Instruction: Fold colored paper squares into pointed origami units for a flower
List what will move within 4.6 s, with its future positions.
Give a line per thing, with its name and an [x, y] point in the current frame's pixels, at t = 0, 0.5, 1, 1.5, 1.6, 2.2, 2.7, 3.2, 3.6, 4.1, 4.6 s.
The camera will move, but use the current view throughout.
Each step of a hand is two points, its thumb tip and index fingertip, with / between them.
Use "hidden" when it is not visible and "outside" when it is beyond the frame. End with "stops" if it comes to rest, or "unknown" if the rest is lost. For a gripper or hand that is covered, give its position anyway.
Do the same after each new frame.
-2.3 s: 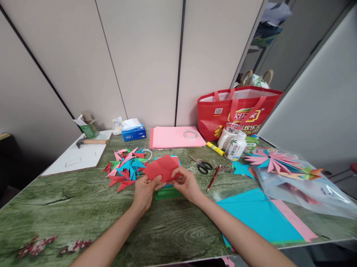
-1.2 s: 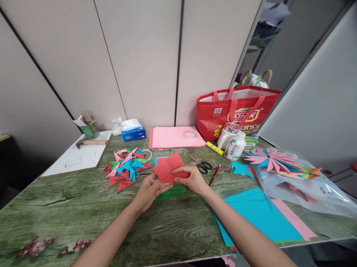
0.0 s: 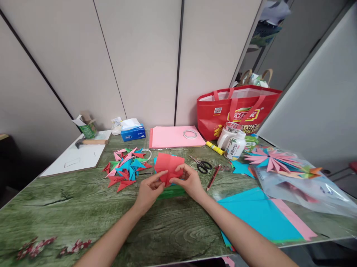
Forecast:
red origami paper: [169, 168] [169, 167] [169, 168] [167, 167] [167, 167] [166, 168] [169, 177] [169, 174] [166, 171] stops
left hand: [167, 185]/[168, 172] [171, 187]/[168, 172] [171, 186]/[169, 174] [169, 185]/[169, 177] [168, 185]/[169, 177] [168, 185]/[167, 174] [169, 188]/[169, 175] [164, 179]/[165, 170] [161, 178]/[159, 167] [167, 183]/[165, 169] [170, 186]/[166, 171]
right hand: [170, 181]/[177, 173] [169, 180]/[178, 177] [169, 179]/[182, 175] [170, 178]/[180, 177] [171, 178]/[180, 177] [171, 179]/[178, 169] [177, 173]/[175, 171] [174, 175]/[172, 173] [176, 181]/[168, 177] [168, 182]/[173, 179] [169, 178]/[174, 175]

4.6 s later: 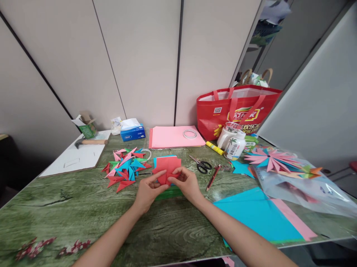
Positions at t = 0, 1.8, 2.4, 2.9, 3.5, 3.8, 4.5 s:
red origami paper: [167, 171] [167, 172] [168, 178] stops
left hand: [169, 186]/[166, 172] [167, 187]/[166, 175] [162, 178]/[164, 169] [163, 180]/[162, 167] [167, 185]/[164, 169] [168, 184]/[167, 170] [170, 188]/[166, 170]

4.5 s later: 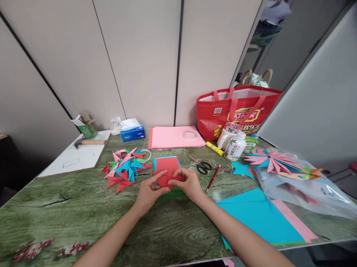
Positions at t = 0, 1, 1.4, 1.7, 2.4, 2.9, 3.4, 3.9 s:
left hand: [170, 189]/[166, 171] [170, 188]/[164, 170] [169, 189]/[167, 174] [168, 187]/[164, 169] [166, 182]/[163, 172] stops

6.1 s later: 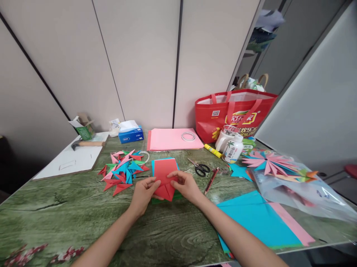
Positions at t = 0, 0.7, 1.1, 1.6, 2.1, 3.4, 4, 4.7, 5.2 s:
red origami paper: [164, 188] [165, 186] [167, 181] [168, 182] [165, 178] [168, 175] stops
left hand: [162, 181]/[163, 179] [162, 183]/[163, 177] [163, 185]/[165, 174] [161, 183]/[165, 175] [159, 181]/[160, 172] [161, 184]/[164, 175] [164, 186]/[164, 176] [162, 184]/[164, 176] [161, 184]/[166, 178]
right hand: [172, 182]/[168, 179] [170, 183]/[168, 175] [169, 185]/[171, 172] [171, 185]/[169, 173] [170, 187]/[164, 184] [170, 182]/[175, 176] [170, 181]/[171, 179] stops

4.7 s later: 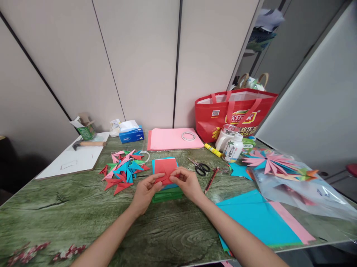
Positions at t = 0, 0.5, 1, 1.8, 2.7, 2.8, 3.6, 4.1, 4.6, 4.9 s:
red origami paper: [167, 177] [168, 176] [170, 173] [168, 173] [168, 175] [168, 175] [170, 175] [167, 173] [167, 183] [166, 186]
left hand: [162, 182]/[164, 175] [162, 183]/[167, 177] [161, 183]/[160, 183] [158, 182]/[158, 184] [162, 182]/[161, 178] [162, 182]/[161, 179] [163, 185]/[163, 181] [160, 181]/[158, 170] [166, 184]/[165, 181] [167, 183]/[166, 192]
right hand: [171, 178]/[172, 178] [172, 177]/[173, 177] [175, 173]/[175, 174] [172, 179]/[175, 176] [169, 180]/[173, 176] [169, 181]/[174, 177] [167, 186]/[173, 168] [169, 185]/[172, 169] [172, 177]/[173, 174] [169, 180]/[172, 178]

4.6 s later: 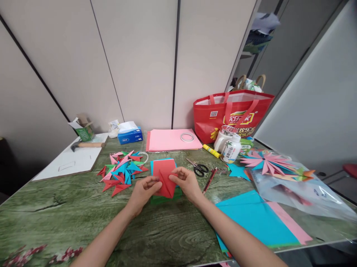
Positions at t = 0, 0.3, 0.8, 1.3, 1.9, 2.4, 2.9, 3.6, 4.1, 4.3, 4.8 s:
red origami paper: [165, 185] [164, 187] [164, 191] [166, 196] [165, 191] [160, 190] [158, 189] [163, 192] [162, 194] [163, 195] [164, 197]
left hand: [164, 185]/[163, 182] [165, 184]/[164, 193] [165, 186]/[165, 192] [169, 191]/[168, 200] [165, 187]/[164, 195] [163, 184]/[161, 190] [160, 182]/[159, 187] [170, 191]/[168, 193] [170, 192]/[168, 195] stops
right hand: [169, 178]/[171, 175] [167, 182]/[170, 179] [167, 180]/[166, 184] [172, 179]/[173, 187] [169, 177]/[169, 183] [167, 187]/[164, 184] [165, 191]/[157, 175] [168, 177]/[164, 180] [167, 179]/[165, 182] [167, 178]/[167, 184] [168, 177]/[169, 183]

